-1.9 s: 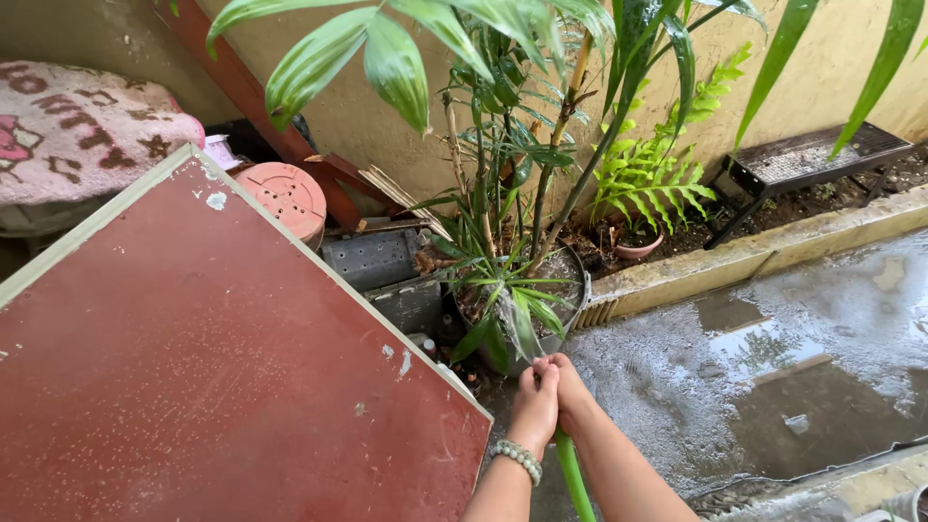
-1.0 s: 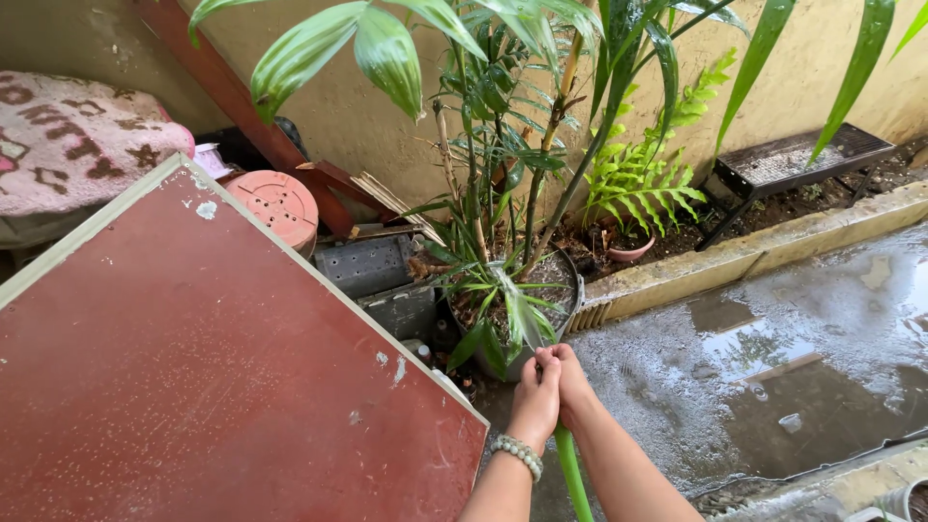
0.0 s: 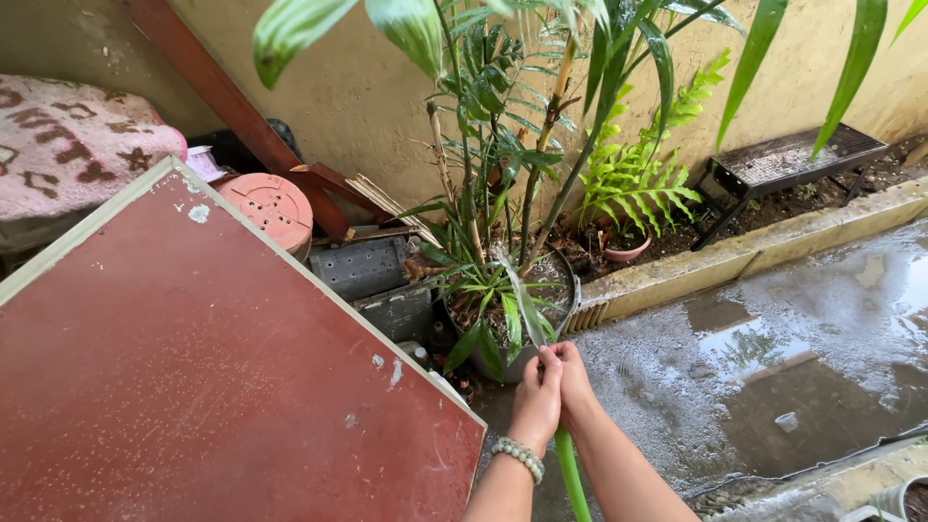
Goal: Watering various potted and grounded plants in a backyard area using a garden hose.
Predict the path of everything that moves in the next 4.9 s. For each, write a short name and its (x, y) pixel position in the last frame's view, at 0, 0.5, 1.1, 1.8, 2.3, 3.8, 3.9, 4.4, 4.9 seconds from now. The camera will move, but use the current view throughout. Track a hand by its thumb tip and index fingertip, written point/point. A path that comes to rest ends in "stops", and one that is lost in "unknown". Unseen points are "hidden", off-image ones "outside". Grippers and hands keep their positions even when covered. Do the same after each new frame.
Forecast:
green garden hose: (570, 470) (569, 470) (570, 470) (572, 473) (572, 474) (584, 488) (588, 490) (611, 494) (630, 497)
left hand: (551, 350)/(546, 353) (552, 350)/(550, 356) (554, 350)/(552, 355) (557, 350)/(555, 356) (557, 350)/(555, 356) (573, 362)/(569, 364) (578, 362)/(574, 366) (607, 363)/(604, 368) (630, 365)/(626, 369)
right hand: (543, 346)/(545, 353) (547, 347)/(549, 353) (547, 346)/(550, 353) (550, 346)/(552, 352) (550, 346)/(552, 352) (563, 354)/(566, 360) (567, 356)/(570, 363) (592, 357)/(594, 363) (612, 359)/(613, 366)

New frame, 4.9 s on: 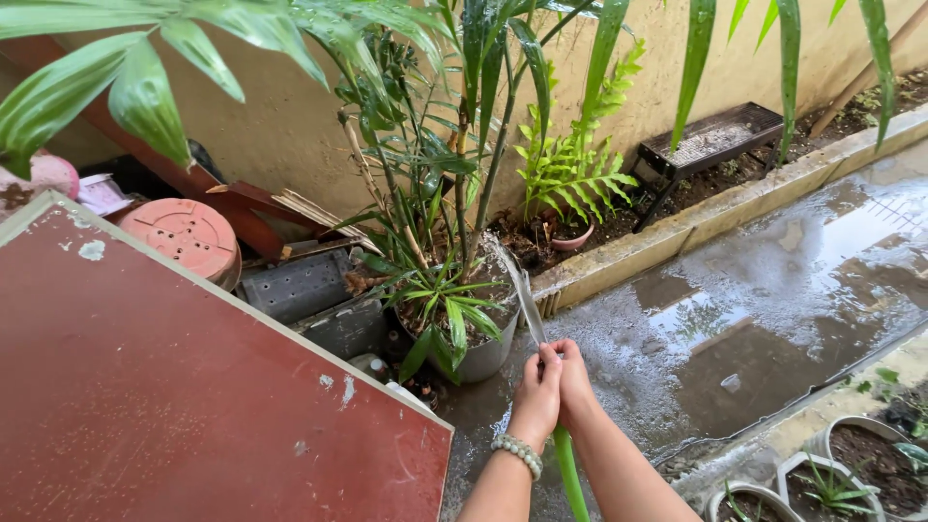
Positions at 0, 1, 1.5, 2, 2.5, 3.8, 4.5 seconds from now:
green garden hose: (568, 473) (581, 505) (568, 513) (517, 507) (477, 502) (464, 494) (497, 504)
left hand: (550, 347)/(552, 351) (565, 387)/(564, 391) (538, 401)/(542, 410) (483, 397)/(485, 404) (437, 384)/(444, 387) (433, 378)/(430, 370) (478, 383)/(475, 378)
right hand: (543, 344)/(546, 350) (556, 379)/(558, 387) (531, 398)/(533, 403) (476, 396)/(481, 401) (443, 381)/(448, 387) (428, 365)/(432, 371) (474, 372)/(478, 380)

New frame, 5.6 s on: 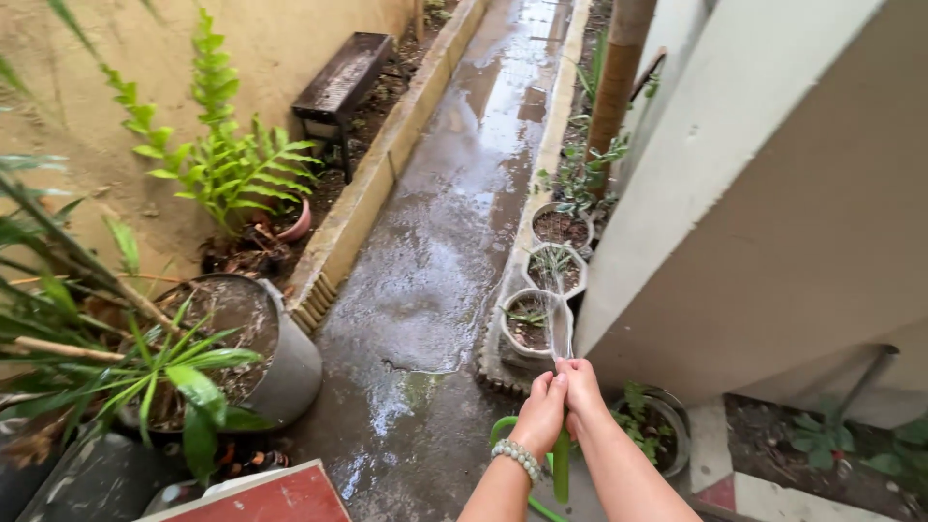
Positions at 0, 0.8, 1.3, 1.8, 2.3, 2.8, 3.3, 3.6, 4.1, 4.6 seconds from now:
green garden hose: (561, 467) (595, 468) (608, 489) outside outside outside outside outside outside outside
left hand: (562, 376)/(553, 373) (588, 379)/(574, 375) (590, 405)/(584, 407) (621, 439)/(615, 443) (652, 484)/(648, 487) (664, 494)/(659, 507) outside outside outside outside
right hand: (560, 355)/(559, 363) (574, 357)/(575, 364) (572, 388)/(572, 396) (608, 421)/(603, 435) (643, 468)/(635, 483) (645, 483)/(642, 499) (687, 504)/(685, 521) outside outside outside

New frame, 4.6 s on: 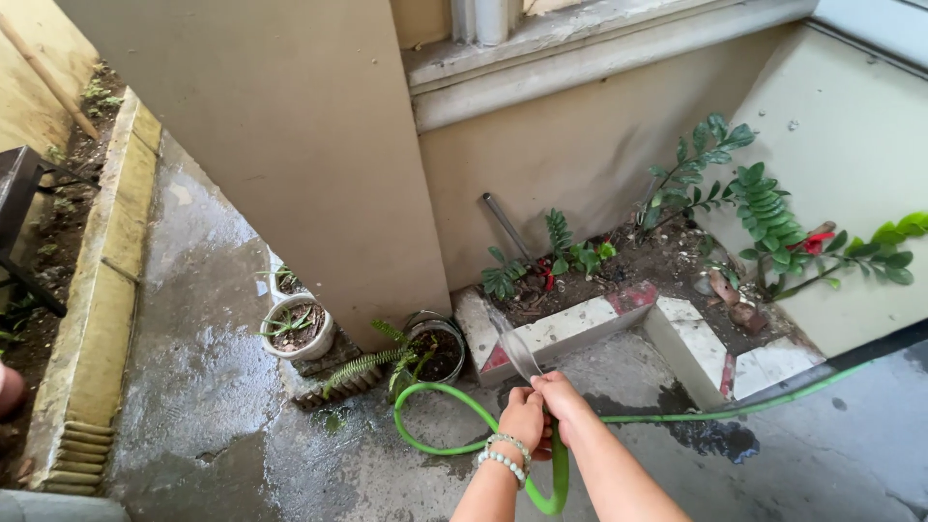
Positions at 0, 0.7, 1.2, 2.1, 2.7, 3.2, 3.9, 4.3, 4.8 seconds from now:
green garden hose: (560, 471) (574, 479) (557, 481) (565, 485) (570, 485) (569, 489) outside outside outside
left hand: (536, 391)/(539, 392) (569, 394)/(570, 394) (543, 396)/(545, 394) (571, 405)/(571, 399) (581, 402)/(579, 398) (583, 412)/(578, 401) (615, 454)/(608, 436) (627, 462)/(621, 443) (615, 457)/(610, 441)
right hand: (533, 375)/(534, 381) (569, 376)/(568, 380) (540, 378)/(541, 383) (580, 380)/(579, 385) (590, 379)/(590, 385) (590, 384)/(589, 391) (625, 428)/(627, 431) (639, 434)/(638, 439) (629, 426)/(628, 433)

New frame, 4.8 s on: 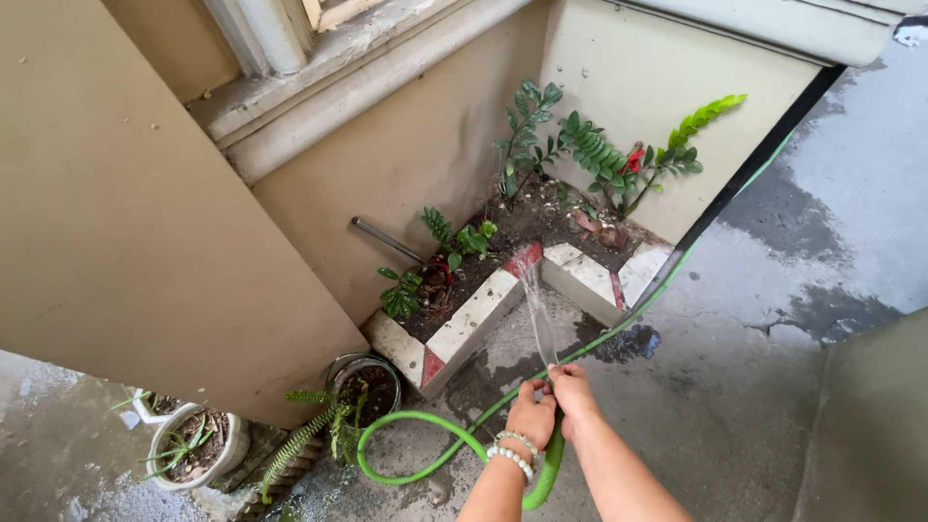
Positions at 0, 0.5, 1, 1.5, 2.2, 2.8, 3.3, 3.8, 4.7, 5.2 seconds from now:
green garden hose: (552, 463) (541, 455) (529, 453) stops
left hand: (549, 395)/(541, 384) (529, 388)/(520, 373) (510, 389)/(499, 375) (498, 390)/(492, 373) (498, 389)/(490, 369) stops
right hand: (551, 363)/(552, 369) (527, 355)/(529, 361) (503, 357)/(505, 362) (491, 358)/(493, 365) (489, 355)/(491, 361) (491, 356)/(495, 362) (495, 357)/(498, 365) (502, 355)/(503, 361) (498, 352)/(499, 358) (493, 352)/(496, 359)

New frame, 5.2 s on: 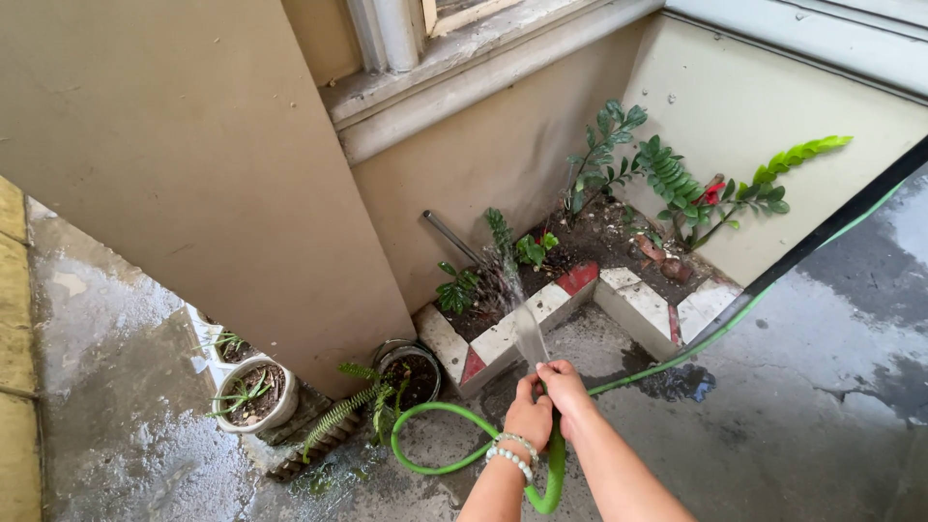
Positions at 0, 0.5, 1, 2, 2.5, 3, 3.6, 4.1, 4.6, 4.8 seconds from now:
green garden hose: (555, 467) (556, 467) (557, 469) (560, 483) (568, 496) (572, 500) (571, 501) (580, 499) (599, 506) (602, 507)
left hand: (544, 396)/(538, 376) (545, 398)/(538, 376) (545, 399)/(539, 378) (545, 412)/(536, 394) (555, 424)/(544, 410) (561, 426)/(549, 412) (564, 425)/(555, 411) (585, 421)/(583, 406) (615, 428)/(613, 413) (623, 431)/(620, 414)
right hand: (538, 362)/(540, 370) (539, 364)/(540, 371) (539, 366)/(540, 373) (537, 383)/(537, 389) (546, 399)/(545, 406) (553, 402)/(549, 410) (558, 401)/(554, 408) (583, 394)/(584, 399) (615, 403)/(617, 406) (626, 404)/(626, 408)

